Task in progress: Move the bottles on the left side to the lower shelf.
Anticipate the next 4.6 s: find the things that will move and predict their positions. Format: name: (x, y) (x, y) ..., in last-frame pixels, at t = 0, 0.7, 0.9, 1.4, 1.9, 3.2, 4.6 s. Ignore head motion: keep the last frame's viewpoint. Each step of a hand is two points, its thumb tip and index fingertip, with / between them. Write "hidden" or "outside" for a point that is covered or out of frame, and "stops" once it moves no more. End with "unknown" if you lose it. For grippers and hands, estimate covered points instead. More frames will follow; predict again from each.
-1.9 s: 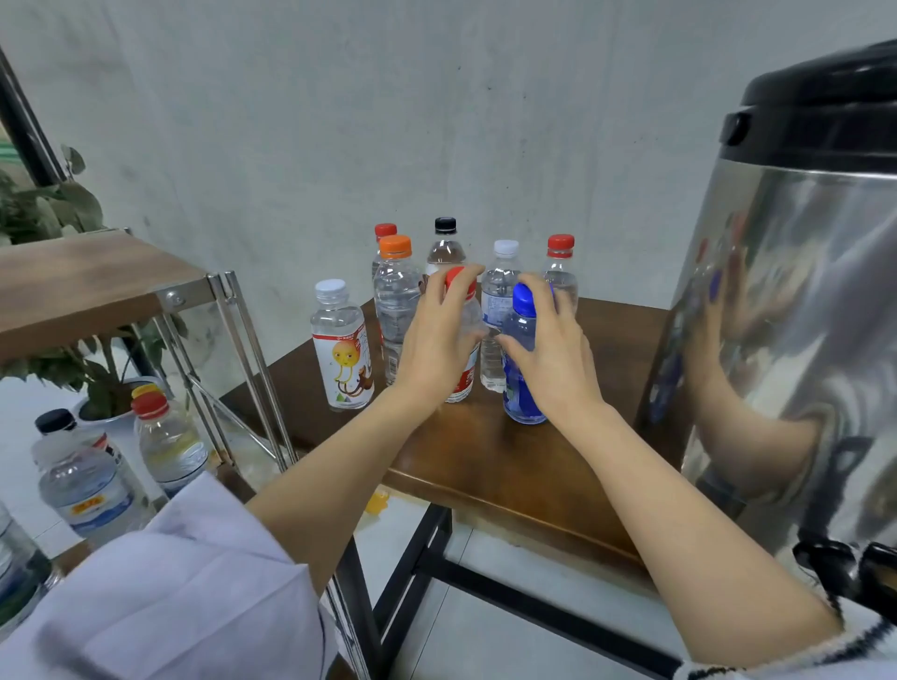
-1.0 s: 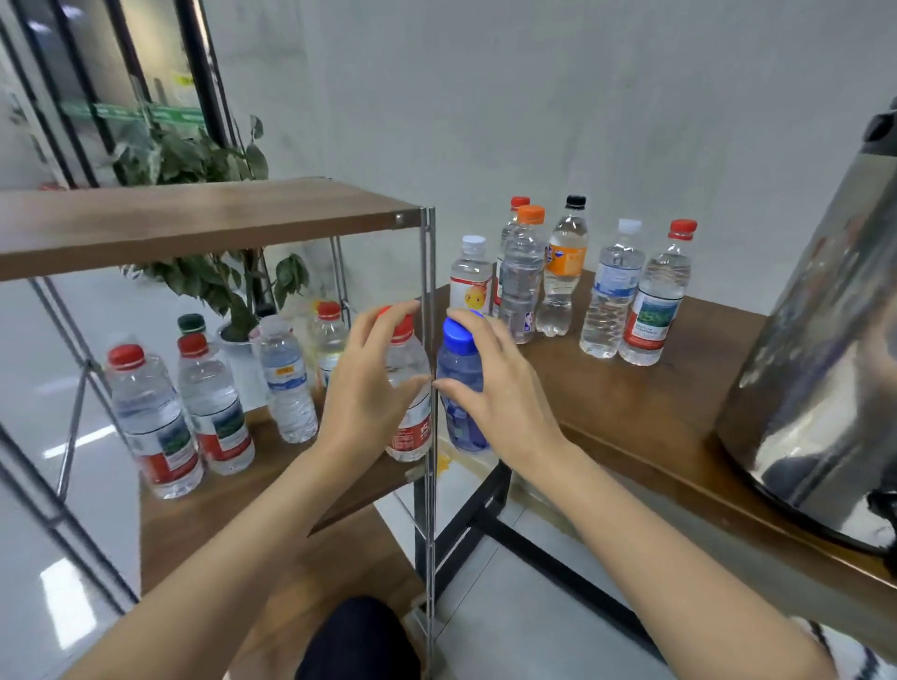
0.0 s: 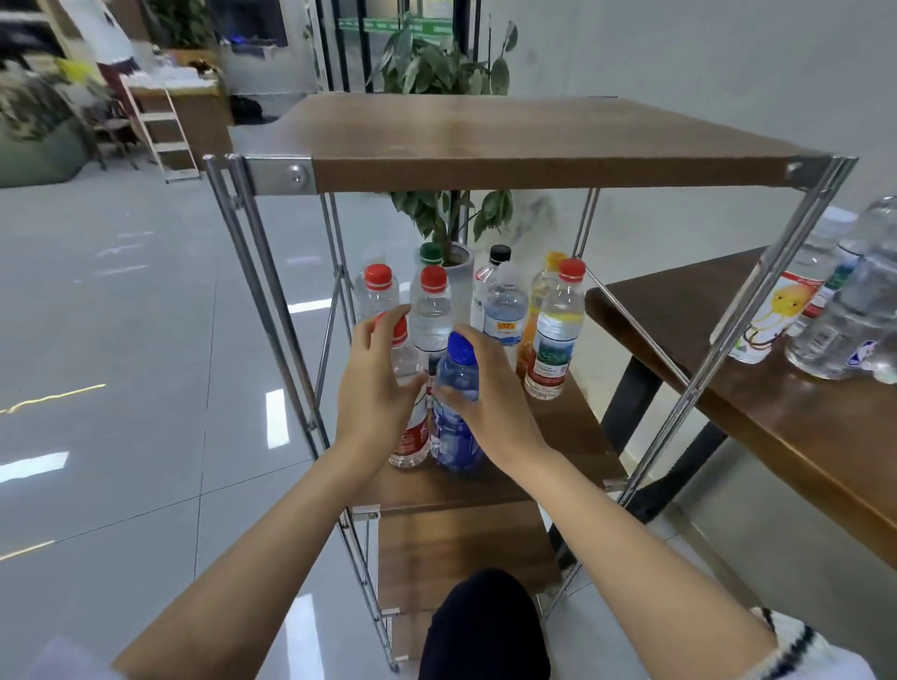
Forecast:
red-capped bottle with red and white label: (406, 398) (386, 381) (386, 379) (386, 376) (379, 374) stops
blue bottle with blue cap: (457, 404) (436, 381) (435, 380) (437, 381) (435, 366) stops
white-capped bottle with cartoon label: (782, 292) (782, 292) (782, 292) (782, 292) (782, 292) (782, 292) (860, 404)
clear bottle with orange cap: (855, 301) (855, 301) (855, 301) (855, 301) (855, 301) (855, 301) outside
left hand: (428, 376)/(406, 307) (401, 358)/(384, 293) (404, 355)/(383, 289) (408, 361)/(386, 292) (545, 410)/(557, 365) (863, 251)/(849, 184) outside
right hand: (432, 385)/(454, 328) (415, 362)/(434, 310) (414, 361)/(433, 309) (433, 371)/(440, 304) (568, 432)/(562, 368) outside outside

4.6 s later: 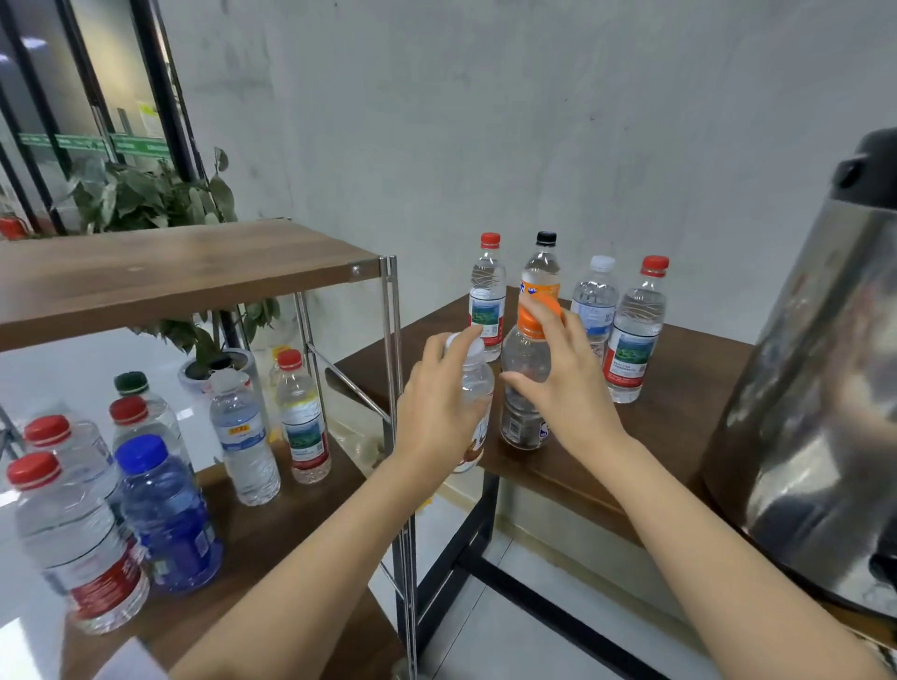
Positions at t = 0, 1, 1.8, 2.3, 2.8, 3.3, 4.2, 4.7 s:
white-capped bottle with cartoon label: (469, 402) (269, 506) (269, 495) (266, 487) (264, 477) (264, 475) (255, 467) (255, 467)
clear bottle with orange cap: (528, 376) (319, 484) (317, 458) (319, 447) (310, 441) (309, 442) (311, 420) (311, 420)
left hand: (489, 391)/(477, 322) (289, 484)/(262, 421) (274, 495)/(267, 434) (262, 489)/(261, 427) (260, 482)/(258, 421) (250, 484)/(259, 419) (408, 461)/(413, 431) (576, 326)/(578, 303)
right hand: (502, 373)/(522, 294) (297, 476)/(301, 400) (301, 457)/(302, 388) (317, 443)/(306, 379) (305, 437)/(296, 378) (304, 438)/(295, 374) (455, 455)/(445, 421) (609, 317)/(611, 284)

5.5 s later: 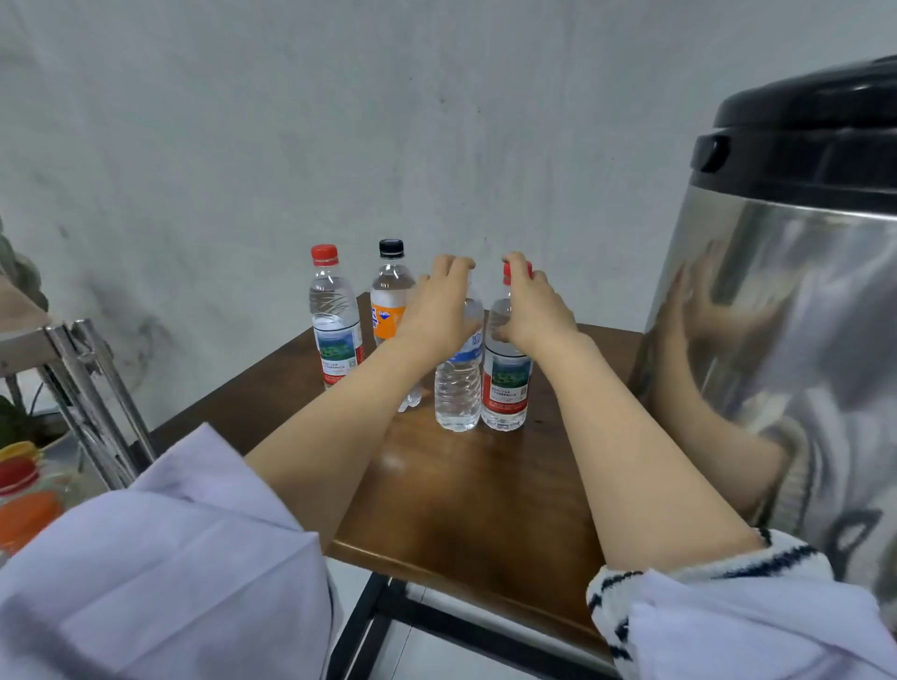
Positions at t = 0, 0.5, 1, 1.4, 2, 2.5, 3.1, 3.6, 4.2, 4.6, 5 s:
white-capped water bottle with blue label: (460, 353) (454, 359) (436, 402) (354, 496) outside outside outside outside outside stops
red-capped water bottle with green landscape label: (507, 351) (504, 357) (487, 392) (447, 465) outside outside outside outside outside stops
left hand: (473, 313)/(467, 263) (475, 339)/(459, 273) (455, 391)/(440, 314) (382, 483)/(357, 380) outside outside outside outside outside outside/(88, 650) (304, 426)/(305, 370)
right hand: (501, 328)/(506, 258) (490, 328)/(500, 272) (469, 383)/(478, 313) (420, 465)/(425, 374) outside/(50, 560) outside outside outside outside (200, 663)/(178, 607) (369, 407)/(368, 337)

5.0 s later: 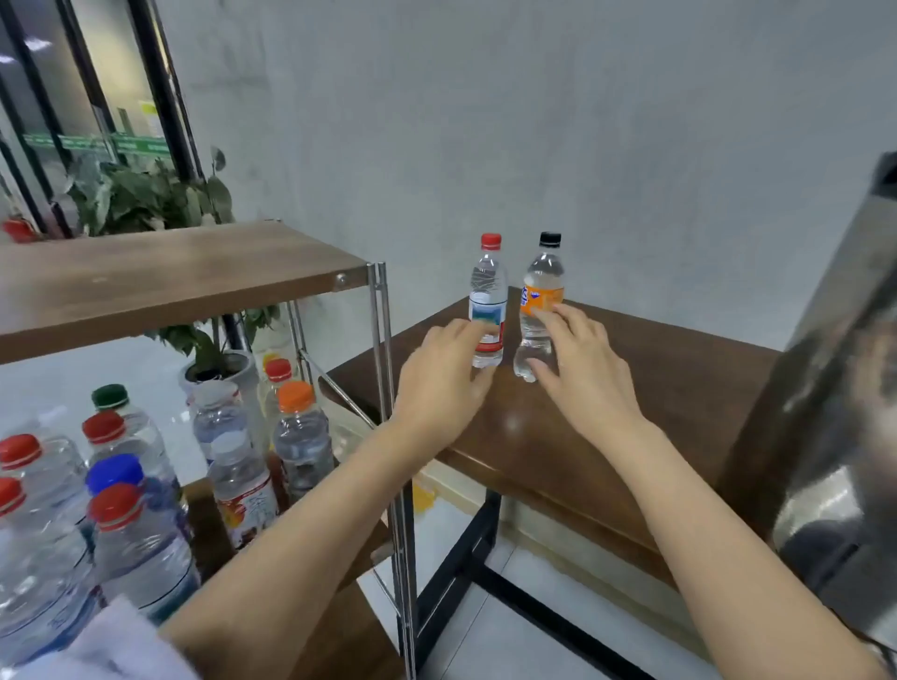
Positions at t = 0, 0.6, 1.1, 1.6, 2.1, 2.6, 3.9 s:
red-capped water bottle with green landscape label: (488, 300) (488, 300) (490, 303) (501, 310) (503, 363) (406, 456) (259, 521)
black-capped Fanta bottle with orange label: (540, 306) (540, 306) (538, 305) (546, 316) (553, 371) (472, 464) (308, 491)
left hand: (491, 360)/(495, 320) (506, 277)/(494, 230) (515, 279)/(496, 238) (511, 300)/(511, 248) (523, 346)/(511, 282) (420, 440)/(390, 360) (275, 487)/(228, 433)
right hand: (532, 358)/(538, 304) (532, 277)/(549, 214) (522, 282)/(548, 227) (532, 307)/(559, 248) (533, 371)/(555, 293) (451, 460)/(467, 354) (283, 478)/(292, 399)

